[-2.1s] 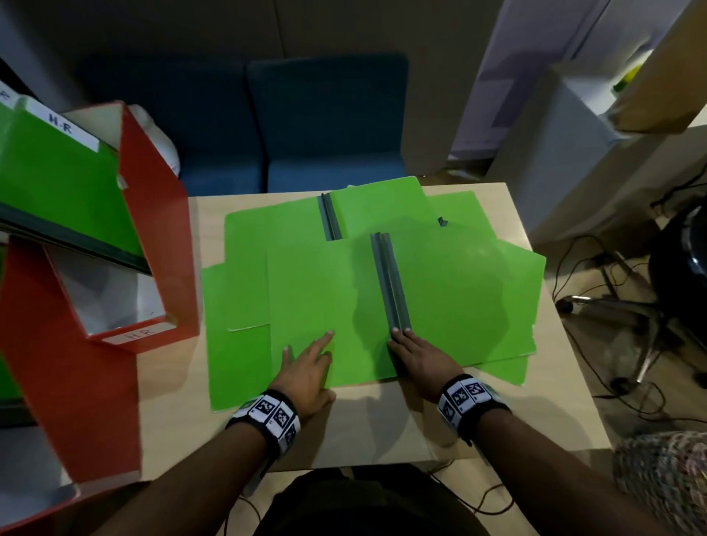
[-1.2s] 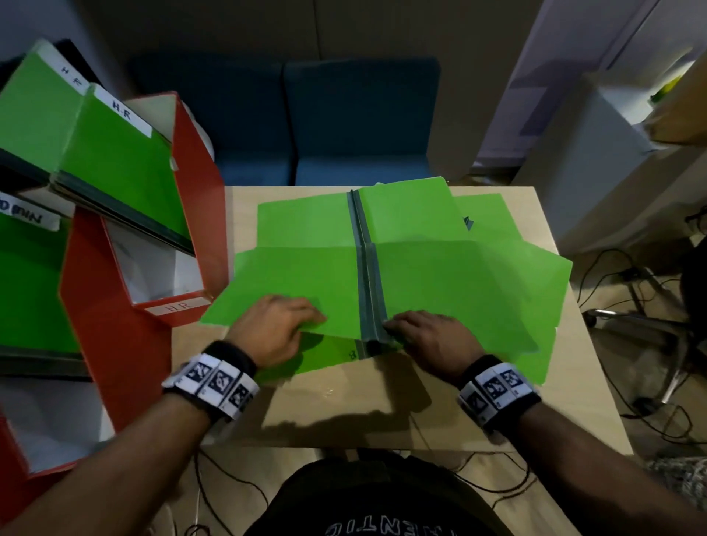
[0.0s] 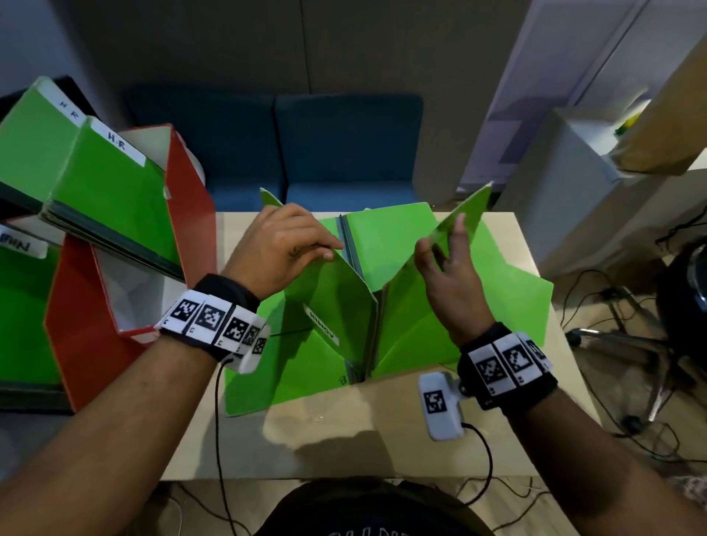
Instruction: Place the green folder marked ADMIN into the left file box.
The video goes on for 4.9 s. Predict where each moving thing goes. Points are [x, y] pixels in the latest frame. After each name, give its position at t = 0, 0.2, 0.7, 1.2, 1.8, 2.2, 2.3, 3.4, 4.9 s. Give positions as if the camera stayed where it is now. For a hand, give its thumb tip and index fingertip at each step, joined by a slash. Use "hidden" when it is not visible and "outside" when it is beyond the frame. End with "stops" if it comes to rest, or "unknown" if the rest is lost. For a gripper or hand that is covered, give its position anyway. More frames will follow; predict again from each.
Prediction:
green folder with black ADMIN label: [370, 309] [368, 294] [362, 281] [362, 206] [152, 187] outside outside outside outside
green folder with red ADMIN label: [353, 245] [353, 245] [353, 245] [353, 245] [353, 245] [353, 245] [353, 245] [353, 245] [356, 283]
left hand: [333, 250]/[340, 242] [355, 252]/[362, 215] [370, 259]/[352, 217] [285, 267]/[262, 253] outside outside unknown
right hand: [417, 235]/[456, 207] [379, 242]/[416, 213] [374, 271]/[363, 218] [439, 203]/[447, 151] [270, 225]/[284, 198] [24, 301]/[52, 248] outside outside [389, 350]/[377, 327]

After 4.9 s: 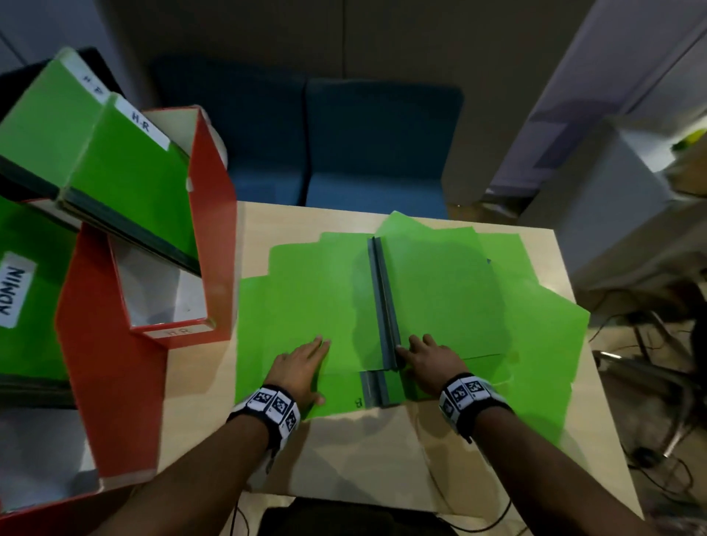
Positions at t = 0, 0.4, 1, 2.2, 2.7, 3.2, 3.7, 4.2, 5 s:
green folder with red ADMIN label: [383, 304] [383, 324] [373, 327] [371, 298] [359, 253] [346, 219] [309, 200] [271, 196] outside
left hand: [322, 400]/[327, 337] [324, 409]/[328, 363] [346, 432]/[356, 379] [346, 254]/[358, 256] [379, 295]/[381, 227] [387, 281]/[389, 236] [293, 299]/[333, 232] [113, 311]/[114, 250] unknown
right hand: [408, 371]/[396, 344] [400, 414]/[394, 363] [400, 405]/[389, 387] [447, 247]/[482, 211] [382, 279]/[378, 258] [362, 254]/[356, 228] [364, 211]/[369, 175] [365, 234]/[380, 181] outside/[19, 256]

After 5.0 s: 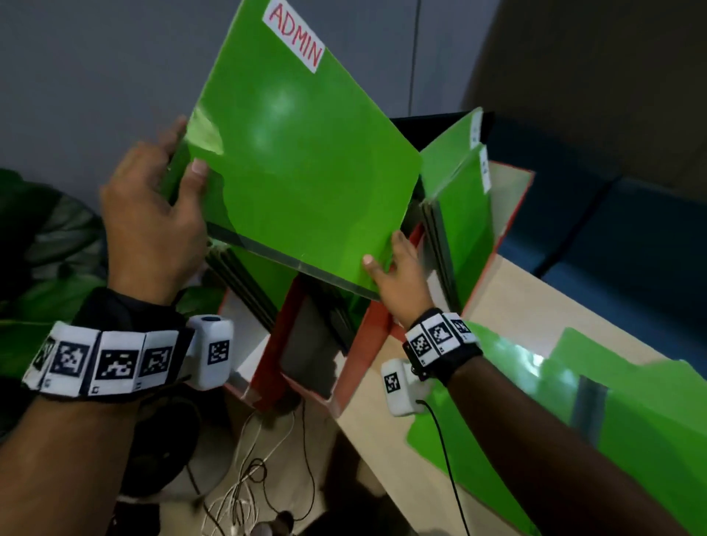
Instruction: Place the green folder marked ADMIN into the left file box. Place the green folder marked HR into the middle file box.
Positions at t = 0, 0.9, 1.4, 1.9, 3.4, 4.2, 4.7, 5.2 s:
green folder with red ADMIN label: [300, 155] [349, 215] [362, 228] [379, 257] stops
green folder with small H.R label: [580, 431] [580, 431] [580, 431] [580, 431] [619, 460] [658, 491] [660, 485] [615, 425]
left hand: [198, 161]/[182, 119] [306, 206]/[313, 170] [328, 254]/[326, 214] [417, 280]/[436, 246] [472, 462]/[527, 458] [575, 336]/[581, 339] [608, 339]/[615, 338] [672, 393]/[701, 345]
right hand: [365, 256]/[396, 229] [328, 263]/[348, 244] [329, 256]/[345, 237] [449, 306]/[435, 285] outside/[622, 535] outside outside [693, 419]/outside

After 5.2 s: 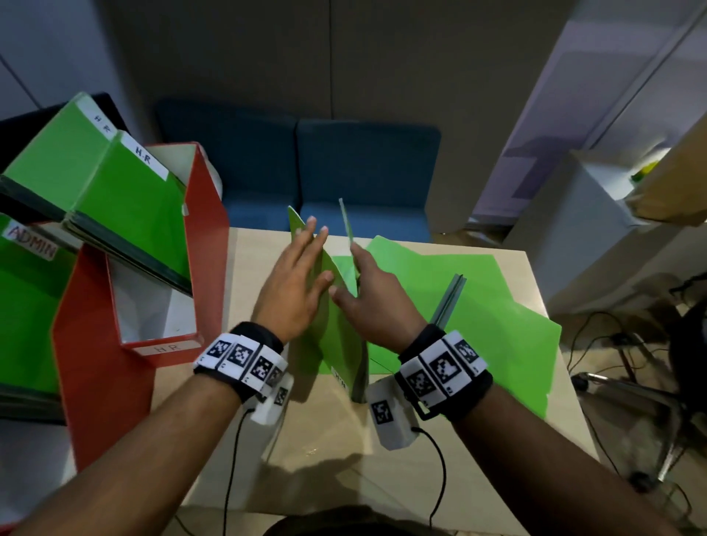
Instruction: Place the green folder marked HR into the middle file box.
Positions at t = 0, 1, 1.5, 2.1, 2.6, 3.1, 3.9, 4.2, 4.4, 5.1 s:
green folder with small H.R label: [340, 309] [326, 212] [156, 160] [107, 179] [157, 200] [136, 210] stops
green folder with long H.R label: [442, 315] [442, 315] [442, 315] [442, 315] [442, 315] [442, 315] [433, 331] [416, 333] [410, 333] [395, 322]
left hand: [328, 271]/[323, 229] [234, 261]/[202, 233] [17, 180]/outside [20, 185]/outside [90, 210]/[68, 173] [172, 209]/[169, 170] [362, 384]/[377, 326] [354, 393]/[362, 352] [353, 397]/[352, 361] [319, 394]/[348, 356]
right hand: [331, 283]/[351, 242] [403, 226]/[419, 192] [248, 221]/[269, 196] [77, 241]/[97, 213] [112, 243]/[137, 225] [194, 243]/[188, 233] [410, 401]/[424, 343] [411, 399]/[413, 352] [409, 399]/[408, 356] [410, 359]/[398, 329]

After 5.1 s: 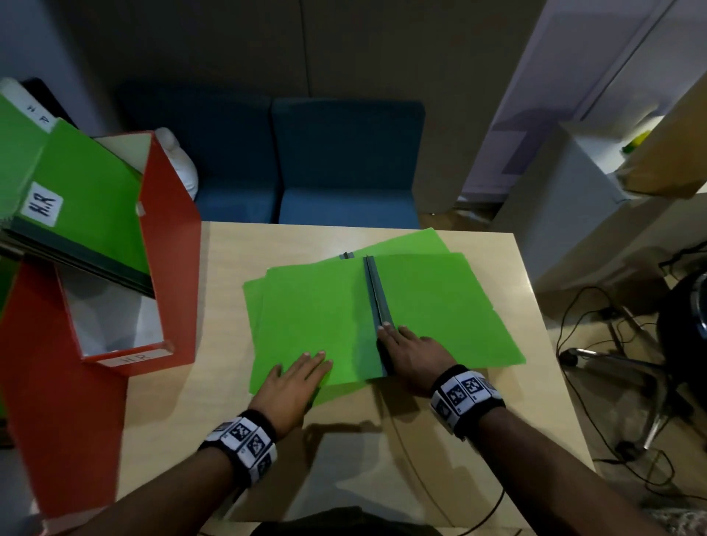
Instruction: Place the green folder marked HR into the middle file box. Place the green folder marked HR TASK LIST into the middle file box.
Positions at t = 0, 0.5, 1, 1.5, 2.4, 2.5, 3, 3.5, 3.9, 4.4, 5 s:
green folder with long H.R label: [379, 315] [368, 318] [354, 327] [365, 327] [296, 273] [295, 259] [187, 166] outside [7, 170] [72, 189] [83, 199]
left hand: [300, 396]/[329, 355] [267, 335]/[271, 328] [230, 256]/[230, 257] [265, 247]/[262, 245] [304, 283]/[284, 238] [290, 292]/[273, 248] [77, 256]/[58, 238] outside outside [6, 215]/outside [20, 235]/[9, 219]
right hand: [393, 356]/[380, 325] [387, 349]/[372, 334] [378, 324]/[370, 309] [405, 261]/[413, 251] [337, 265]/[313, 222] [342, 247]/[335, 199] [306, 186]/[318, 144] [36, 254]/[62, 216] outside/[14, 202] [60, 248]/[91, 226] [73, 270]/[97, 243]

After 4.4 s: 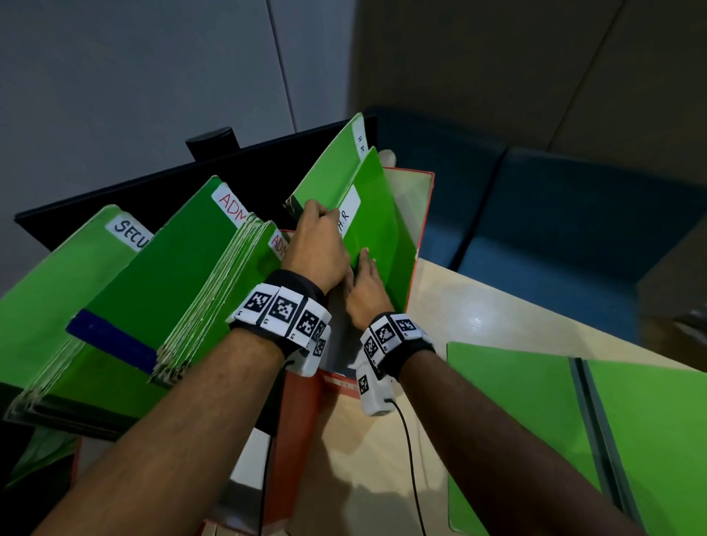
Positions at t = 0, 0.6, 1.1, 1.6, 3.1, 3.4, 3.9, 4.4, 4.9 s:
green folder with long H.R label: [376, 221] [377, 231] [378, 247] stops
green HR TASK LIST folder: [602, 442] [602, 442] [602, 442] [598, 453] [668, 506] outside [643, 530] [627, 449] [607, 359]
left hand: [337, 237]/[335, 211] [336, 256]/[330, 237] [462, 376]/[479, 353] outside/[499, 475] [570, 400]/[549, 392] [635, 461]/[615, 429] outside/[676, 466] outside/[586, 461] [492, 415]/[477, 377]
right hand: [344, 268]/[364, 251] [345, 291]/[362, 267] [527, 391]/[514, 380] outside/[619, 500] outside outside outside outside outside

